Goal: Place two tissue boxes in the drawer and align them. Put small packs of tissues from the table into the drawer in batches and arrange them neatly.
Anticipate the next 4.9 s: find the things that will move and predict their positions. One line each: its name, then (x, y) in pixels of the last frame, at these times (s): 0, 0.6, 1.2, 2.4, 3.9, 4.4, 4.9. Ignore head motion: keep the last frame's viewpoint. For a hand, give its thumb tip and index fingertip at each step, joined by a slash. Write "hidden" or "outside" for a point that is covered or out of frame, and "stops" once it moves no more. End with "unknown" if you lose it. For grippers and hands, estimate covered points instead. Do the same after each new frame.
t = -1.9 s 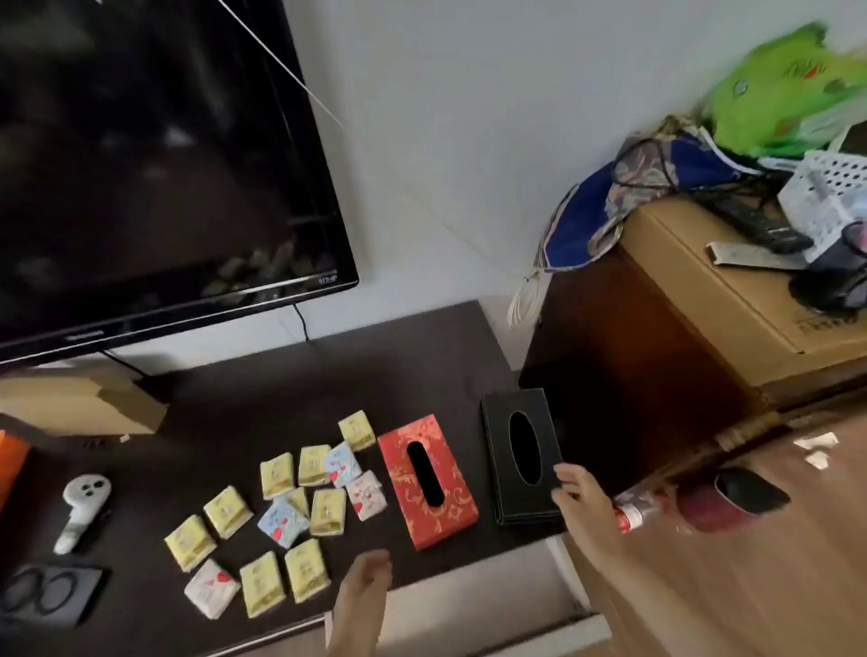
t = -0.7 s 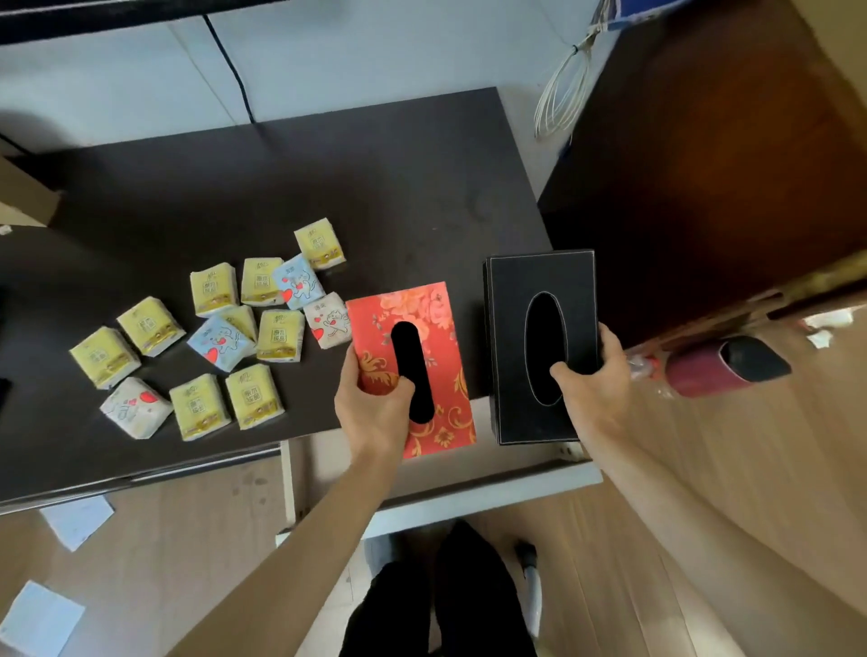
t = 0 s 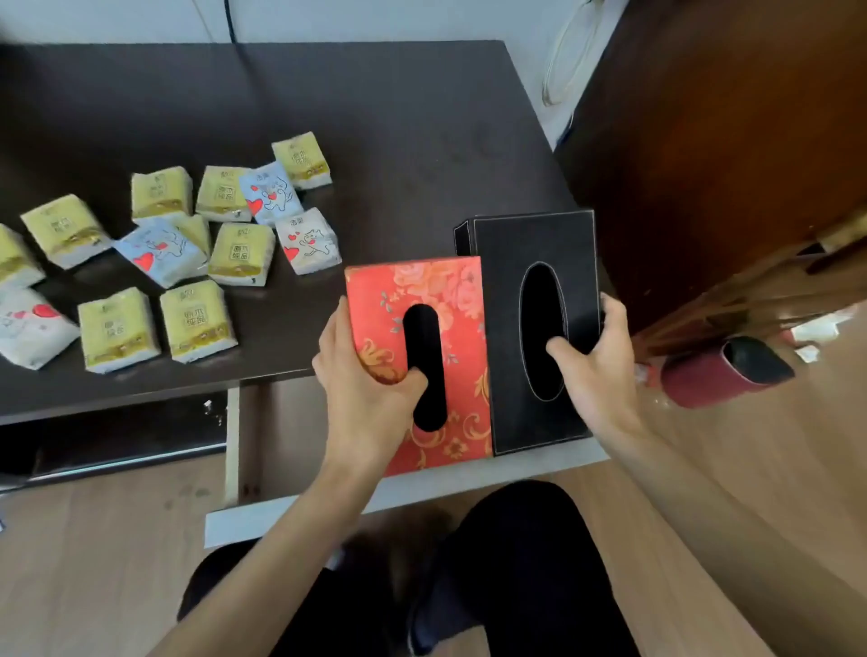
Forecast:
red floral tissue box: (420, 363) (462, 531) (477, 639) (482, 563) outside stops
black leather tissue box: (538, 331) (562, 404) (582, 505) (572, 503) (554, 516) stops
yellow tissue pack: (198, 320) (198, 320) (198, 320) (198, 320) (222, 329) (236, 344) (308, 469)
yellow tissue pack: (241, 253) (241, 253) (241, 253) (241, 253) (256, 273) (312, 315) (368, 445)
left hand: (419, 371)/(368, 304) (448, 503)/(411, 425) (450, 584)/(431, 521) (492, 464)/(465, 428) (225, 360)/(213, 330) (241, 390)/(226, 327) (312, 519)/(307, 453)
right hand: (549, 345)/(577, 296) (564, 386)/(626, 307) (582, 486)/(619, 420) (532, 433)/(532, 384) (240, 309)/(270, 295) (328, 360)/(286, 302) (375, 495)/(350, 432)

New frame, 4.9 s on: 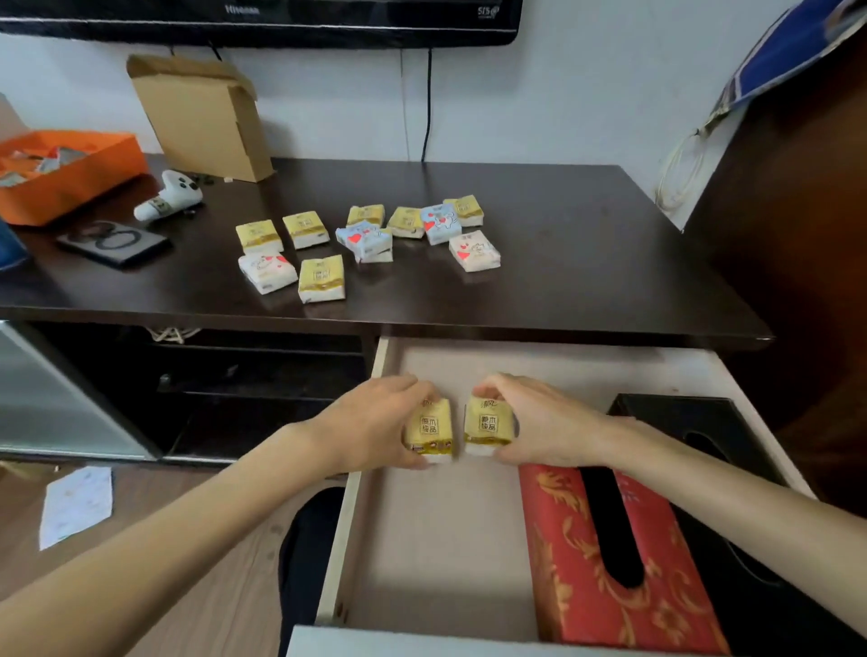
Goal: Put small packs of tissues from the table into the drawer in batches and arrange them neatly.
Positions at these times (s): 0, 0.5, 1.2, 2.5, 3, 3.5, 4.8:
yellow tissue pack: (259, 237) (259, 237) (259, 237) (325, 321) (436, 510) (442, 502) (442, 502)
yellow tissue pack: (321, 278) (321, 278) (321, 278) (410, 326) (489, 497) stops
left hand: (429, 466)/(436, 403) (433, 471)/(429, 423) (285, 263)/(281, 260) (344, 360)/(335, 309) (433, 544)/(453, 462) (447, 526)/(450, 434) (402, 359)/(408, 336)
right hand: (495, 458)/(477, 394) (496, 470)/(475, 436) (363, 279)/(361, 268) (401, 362)/(410, 319) (483, 535)/(485, 483) (478, 517)/(477, 452) (459, 354)/(465, 340)

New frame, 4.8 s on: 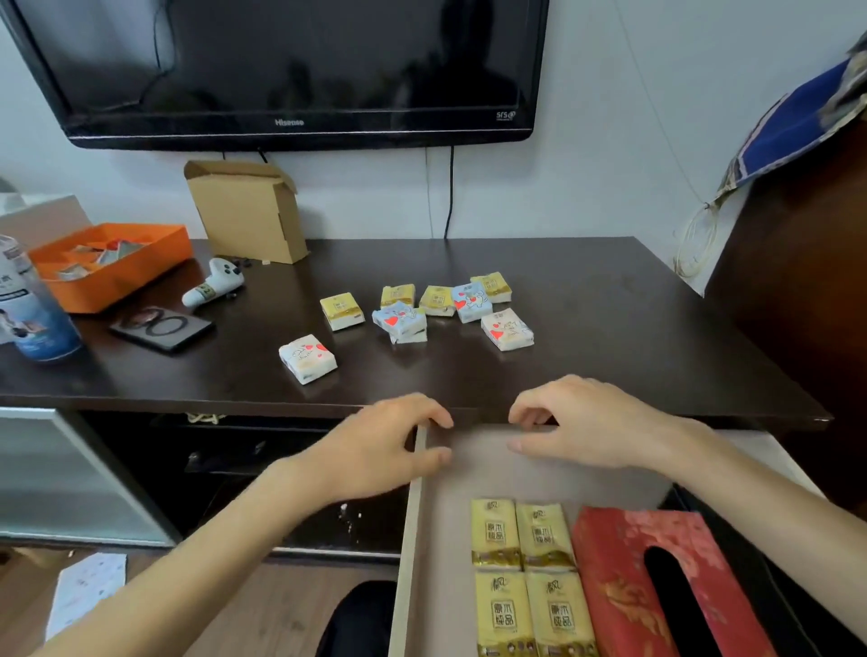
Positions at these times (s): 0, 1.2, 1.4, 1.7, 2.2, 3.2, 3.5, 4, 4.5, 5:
yellow tissue pack: (341, 310) (346, 290) (368, 305) (433, 426) outside outside stops
yellow tissue pack: (397, 295) (399, 251) (432, 275) (501, 400) outside outside stops
left hand: (451, 452)/(454, 425) (359, 304)/(344, 271) (381, 328)/(369, 278) (446, 463)/(445, 401) outside/(545, 631) outside/(535, 578) outside/(526, 584) outside/(520, 508) unknown
right hand: (509, 445)/(510, 426) (381, 265)/(398, 233) (411, 284)/(426, 261) (487, 413)/(487, 378) outside/(559, 650) outside/(530, 561) outside/(558, 604) (553, 652)/(527, 505) (515, 433)/(508, 409) (439, 311)/(438, 278)

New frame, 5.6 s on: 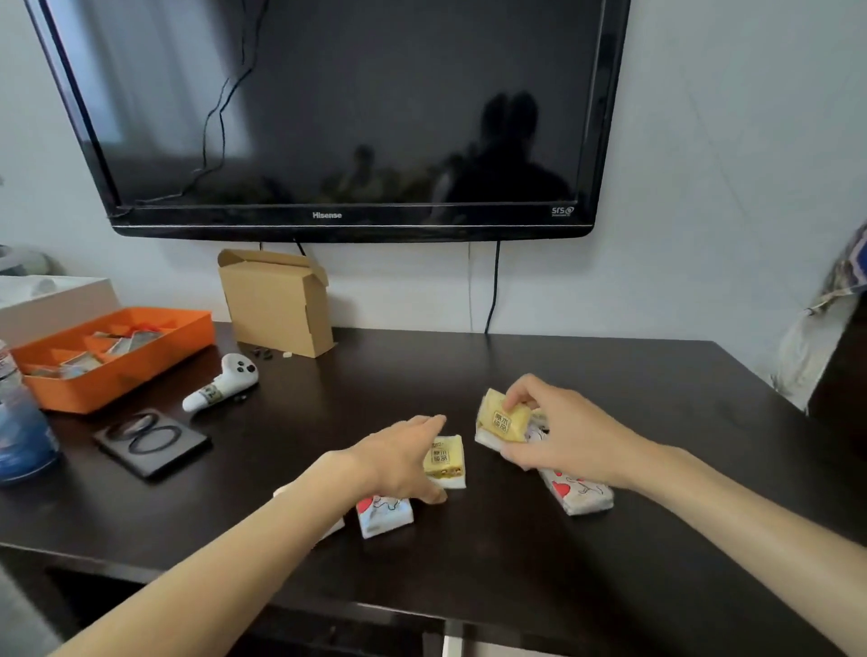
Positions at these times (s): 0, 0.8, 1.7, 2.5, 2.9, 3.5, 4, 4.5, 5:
yellow tissue pack: (444, 461) (459, 462) outside outside stops
yellow tissue pack: (545, 406) (543, 410) outside outside stops
yellow tissue pack: (503, 420) (518, 530) stops
blue cartoon tissue pack: (383, 513) (383, 513) (383, 513) (383, 513) (393, 506) (428, 501) (646, 610) outside outside
blue cartoon tissue pack: (525, 443) (525, 443) (525, 443) (525, 443) (525, 443) (554, 422) (719, 588) outside outside
left hand: (447, 493)/(444, 411) (470, 490)/(458, 426) outside outside (419, 541)/(411, 474) (436, 530)/(433, 473) (651, 656)/(640, 532) outside outside
right hand: (499, 453)/(501, 410) (543, 429)/(532, 390) outside outside (561, 479)/(548, 457) (546, 439)/(562, 394) (716, 632)/(680, 542) outside outside

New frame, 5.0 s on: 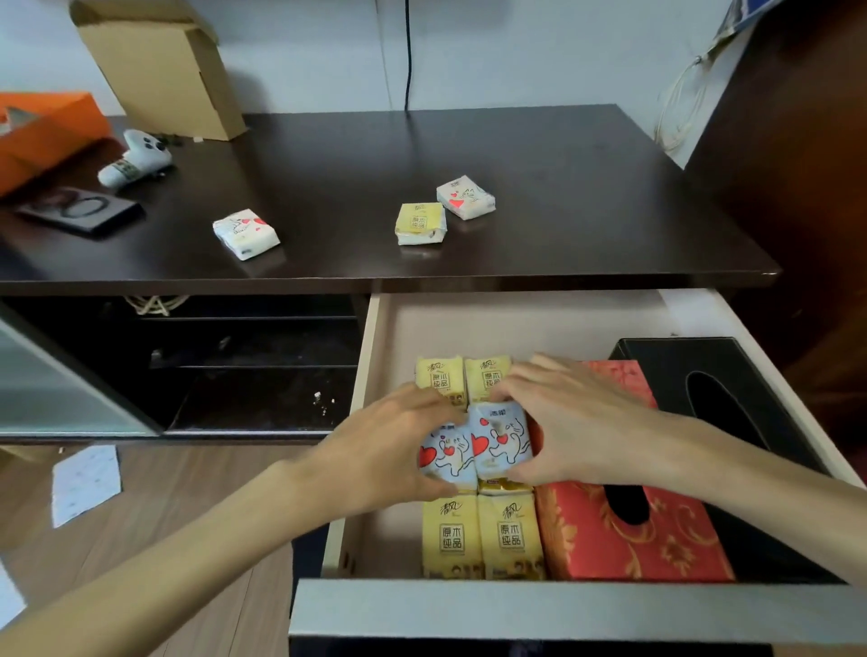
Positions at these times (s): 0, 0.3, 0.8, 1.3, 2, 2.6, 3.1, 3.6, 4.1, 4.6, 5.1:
pink cartoon tissue pack: (245, 233) (245, 233) (245, 233) (263, 238) (320, 259) (406, 367) (445, 526) (457, 534) (444, 533) stops
pink cartoon tissue pack: (466, 198) (466, 198) (466, 198) (452, 192) (467, 224) (488, 349) (513, 520) (512, 534) stops
left hand: (461, 490)/(471, 408) (462, 494)/(469, 415) (452, 458)/(448, 335) (281, 246)/(266, 232) (335, 273)/(327, 240) (418, 402)/(428, 339) (454, 575)/(464, 487) (474, 561)/(480, 492) (458, 517)/(480, 460) (453, 393)/(451, 372) (444, 400)/(448, 382)
right hand: (498, 477)/(492, 403) (497, 487)/(498, 422) (478, 402)/(476, 349) (454, 202)/(450, 184) (472, 246)/(468, 215) (491, 386)/(482, 330) (529, 552)/(512, 495) (513, 545)/(529, 533) (513, 499)/(513, 483) (486, 385)/(481, 365) (495, 400)/(495, 382)

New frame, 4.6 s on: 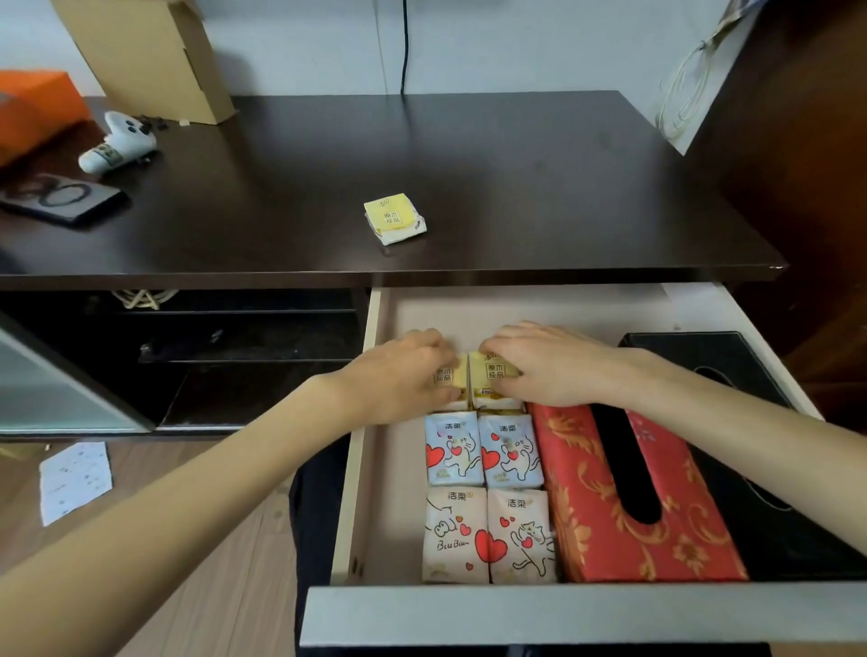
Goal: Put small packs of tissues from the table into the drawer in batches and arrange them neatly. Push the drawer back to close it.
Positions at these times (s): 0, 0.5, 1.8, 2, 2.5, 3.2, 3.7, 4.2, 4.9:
drawer with silver front: (583, 440) (583, 440) (583, 440) (583, 440) (583, 440) (583, 440) (583, 440) (583, 440) (592, 391)
yellow tissue pack: (394, 218) (394, 218) (397, 220) (417, 261) (454, 392) (467, 373) (449, 375) (459, 435) (459, 435)
left hand: (458, 390)/(455, 367) (449, 396)/(452, 378) (378, 362)/(389, 363) (378, 401)/(390, 402) (392, 452)/(402, 445) (429, 362)/(440, 384) (403, 362)/(399, 345) (429, 617)/(372, 478) (468, 497)/(386, 372)
right hand: (492, 381)/(485, 360) (501, 396)/(500, 377) (401, 239)/(391, 218) (423, 269)/(429, 267) (488, 377)/(446, 379) (456, 400)/(441, 315) (435, 402)/(425, 326) (623, 604)/(577, 472) (636, 489)/(663, 396)

